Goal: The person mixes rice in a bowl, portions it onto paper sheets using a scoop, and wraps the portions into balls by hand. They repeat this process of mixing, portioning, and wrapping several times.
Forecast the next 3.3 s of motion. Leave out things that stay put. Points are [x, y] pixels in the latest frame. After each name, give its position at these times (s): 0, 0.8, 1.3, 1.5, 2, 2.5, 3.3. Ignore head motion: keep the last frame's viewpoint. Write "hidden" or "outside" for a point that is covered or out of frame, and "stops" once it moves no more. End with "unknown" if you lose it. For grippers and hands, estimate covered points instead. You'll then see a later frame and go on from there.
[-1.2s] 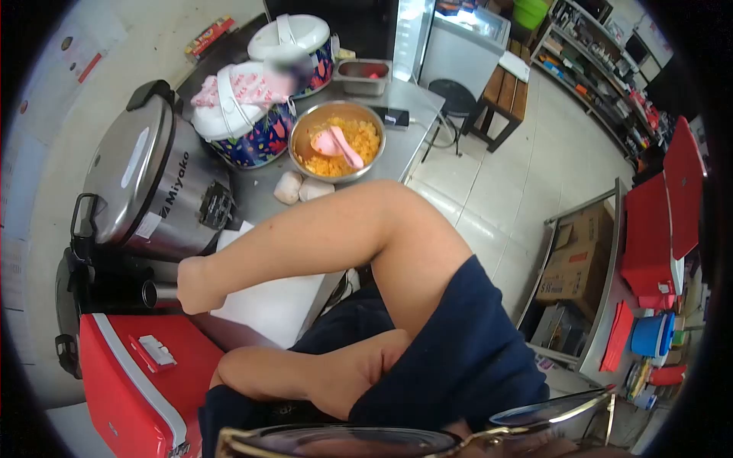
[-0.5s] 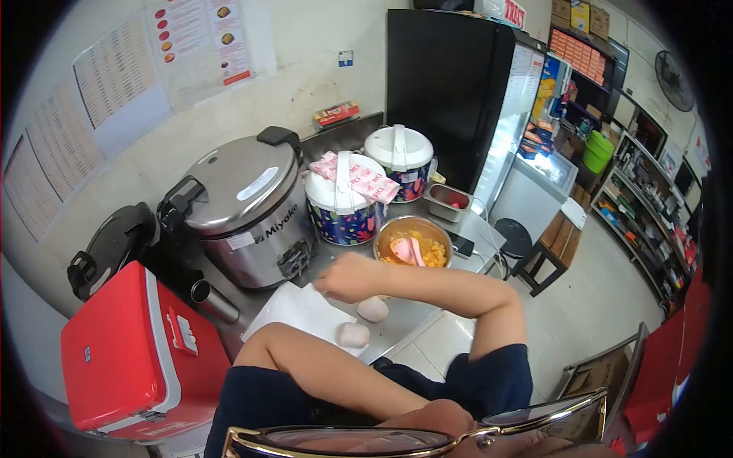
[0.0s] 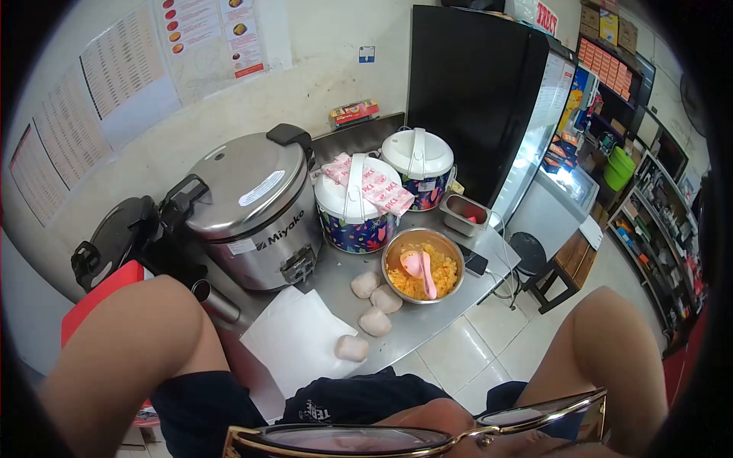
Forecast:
pink rice paddle: [419, 267] [419, 267] [430, 241] [413, 273] [432, 263] [417, 271] [418, 264]
steel bowl of yellow rice: [423, 266] [423, 266] [420, 261] [419, 262] [425, 255] [430, 253] [430, 249]

